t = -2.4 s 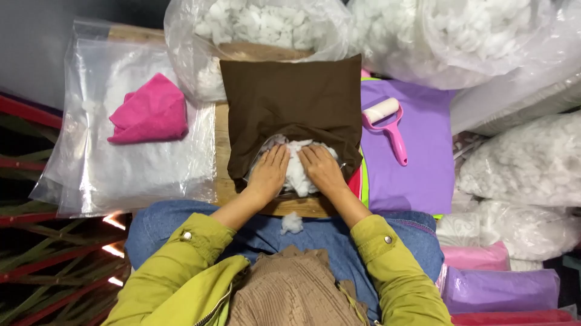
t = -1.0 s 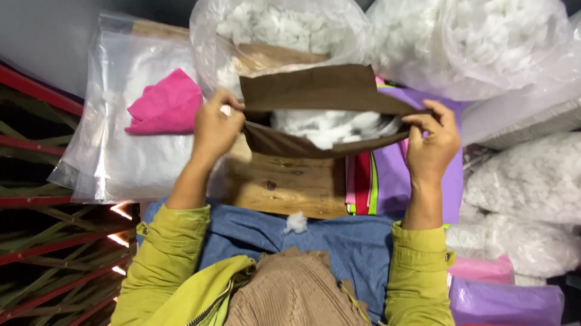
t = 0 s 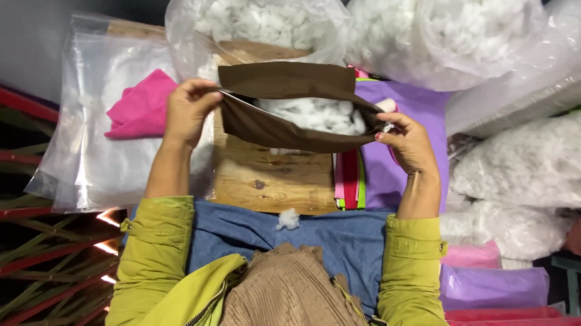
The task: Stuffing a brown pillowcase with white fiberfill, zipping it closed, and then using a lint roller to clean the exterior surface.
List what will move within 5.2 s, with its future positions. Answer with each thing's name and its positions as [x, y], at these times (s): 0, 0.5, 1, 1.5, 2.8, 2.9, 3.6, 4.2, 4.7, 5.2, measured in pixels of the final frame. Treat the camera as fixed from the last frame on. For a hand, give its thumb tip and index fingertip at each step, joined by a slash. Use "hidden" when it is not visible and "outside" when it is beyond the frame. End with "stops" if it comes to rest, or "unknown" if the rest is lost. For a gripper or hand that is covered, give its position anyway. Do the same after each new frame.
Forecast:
brown zippered pillowcase: [295, 107] [285, 125] [279, 132] [278, 137] [266, 131] [272, 136] [299, 126] stops
white fiberfill stuffing: [310, 115] [291, 135] [263, 141] [258, 147] hidden hidden hidden hidden hidden hidden
left hand: [221, 96]/[213, 83] [295, 132]/[302, 132] [308, 156]/[311, 153] [299, 167]/[294, 171] [268, 151]/[263, 153] [279, 154]/[274, 155] [287, 159]/[285, 155] [293, 153]/[294, 157] [291, 149]/[295, 155] [303, 164]/[297, 157]
right hand: [375, 142]/[382, 118] [340, 142]/[349, 131] [317, 157]/[320, 147] [308, 166]/[308, 167] [290, 189]/[297, 153] [292, 178]/[294, 148] [311, 162]/[309, 150] [304, 159]/[301, 157] [315, 158]/[313, 155] [304, 163]/[307, 162]

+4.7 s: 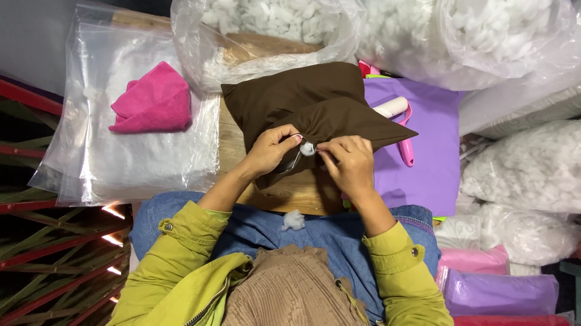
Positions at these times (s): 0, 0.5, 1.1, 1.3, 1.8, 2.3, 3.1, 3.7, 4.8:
brown zippered pillowcase: [305, 116] [303, 116] [306, 114] [305, 113] [303, 114] [305, 114] [303, 113] [292, 109] [281, 125]
left hand: [297, 140]/[300, 146] [308, 155]/[303, 148] [292, 151]/[294, 143] [284, 144]/[289, 136] [305, 147]/[299, 153] [307, 151]/[303, 152] [297, 135]/[290, 136] [269, 112]/[269, 109] [309, 145]/[312, 145]
right hand: [321, 150]/[319, 147] [310, 154]/[313, 154] [325, 152]/[328, 152] [327, 151]/[330, 152] [323, 151]/[319, 156] [312, 158]/[315, 154] [357, 141]/[357, 142] [356, 140]/[400, 100] [317, 158]/[321, 157]

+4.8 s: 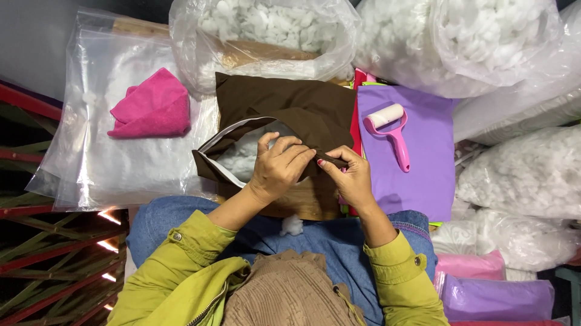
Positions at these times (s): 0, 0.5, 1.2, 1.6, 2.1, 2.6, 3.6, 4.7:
brown zippered pillowcase: [283, 131] [283, 127] [327, 120] [305, 168] [308, 157] [318, 149] [330, 130] [327, 131]
left hand: [311, 151]/[314, 152] [298, 135]/[296, 141] [181, 76]/[187, 86] [278, 152]/[276, 146] [278, 152]/[273, 116] [281, 167]/[274, 153] [300, 152]/[301, 144] [307, 164]/[310, 155]
right hand: [319, 164]/[322, 163] [335, 151]/[336, 149] [430, 123]/[431, 126] [331, 191]/[335, 144] [345, 143]/[340, 133] [300, 171]/[300, 150] [340, 139]/[343, 131] [314, 162]/[317, 163]

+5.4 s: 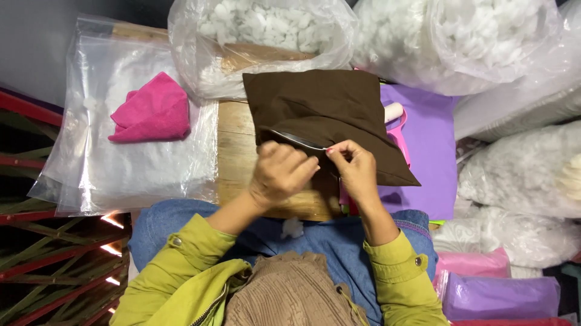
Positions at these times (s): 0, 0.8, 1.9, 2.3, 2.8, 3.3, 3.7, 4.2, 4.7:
brown zippered pillowcase: [322, 125] [317, 128] [304, 151] [301, 147] [300, 140] [303, 146] [308, 144] [302, 144] [301, 140]
left hand: [317, 164]/[316, 160] [304, 151]/[305, 150] [294, 169]/[282, 147] [291, 140]/[285, 118] [295, 114]/[285, 91] [305, 166]/[297, 141] [314, 175]/[307, 148] [302, 133]/[292, 106] [273, 115]/[229, 96]
right hand: [329, 153]/[329, 153] [311, 158]/[318, 145] [319, 158]/[332, 139] [312, 132]/[323, 112] [324, 107]/[332, 88] [313, 153]/[323, 132] [318, 163]/[329, 142] [311, 129]/[320, 109] [327, 130]/[327, 128]

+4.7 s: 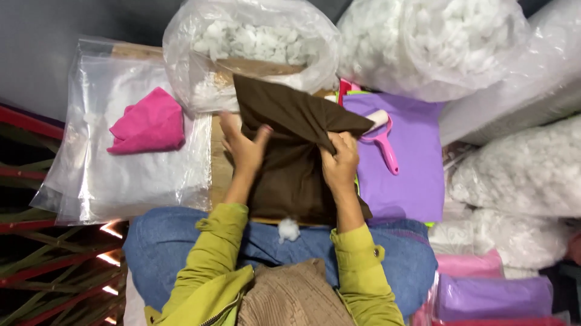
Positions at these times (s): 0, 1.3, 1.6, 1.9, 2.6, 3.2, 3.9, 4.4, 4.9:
brown zippered pillowcase: [295, 152] [291, 171] [285, 173] [285, 172] [286, 161] [295, 162] [286, 158] [286, 164] [287, 164]
left hand: [269, 129]/[226, 113] [293, 170]/[289, 145] [271, 156]/[257, 134] [272, 143]/[264, 125] [272, 166]/[265, 145] [298, 190]/[292, 165] [277, 147]/[261, 127] [283, 128]/[277, 105] [283, 176]/[277, 157]
right hand: [319, 142]/[319, 140] [294, 168]/[302, 147] [296, 155]/[308, 135] [295, 143]/[302, 125] [298, 165]/[306, 145] [313, 186]/[323, 164] [308, 147]/[317, 130] [301, 127]/[309, 106] [300, 179]/[303, 160]

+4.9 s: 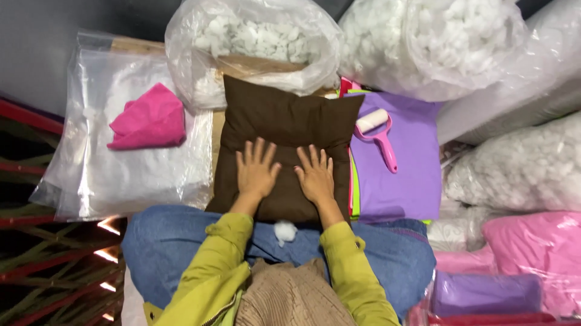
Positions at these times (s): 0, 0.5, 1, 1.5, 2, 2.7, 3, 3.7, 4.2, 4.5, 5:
brown zippered pillowcase: [283, 154] [289, 144] [282, 151] [272, 131] [269, 126] [287, 143] [282, 143] [271, 137] [283, 136] [282, 130] [287, 153]
pink lint roller: [379, 135] [379, 135] [379, 135] [379, 135] [379, 135] [379, 135] [379, 135] [379, 135] [390, 131] [308, 179] [340, 188]
left hand: [279, 166]/[273, 146] [280, 172]/[269, 149] [284, 138]/[274, 113] [243, 99]/[241, 94] [281, 140]/[273, 119] [275, 152]/[261, 133] [261, 141]/[241, 124] [250, 104]/[238, 85] [261, 150]/[248, 133] [261, 167]/[253, 149] [288, 199]/[284, 177]
right hand: [296, 169]/[299, 149] [318, 174]/[329, 155] [300, 140]/[310, 119] [309, 104]/[315, 101] [295, 135]/[308, 114] [326, 149]/[332, 137] [311, 145]/[322, 131] [287, 110]/[291, 88] [393, 151]/[404, 148] [323, 188]/[322, 170] [349, 193]/[350, 179]

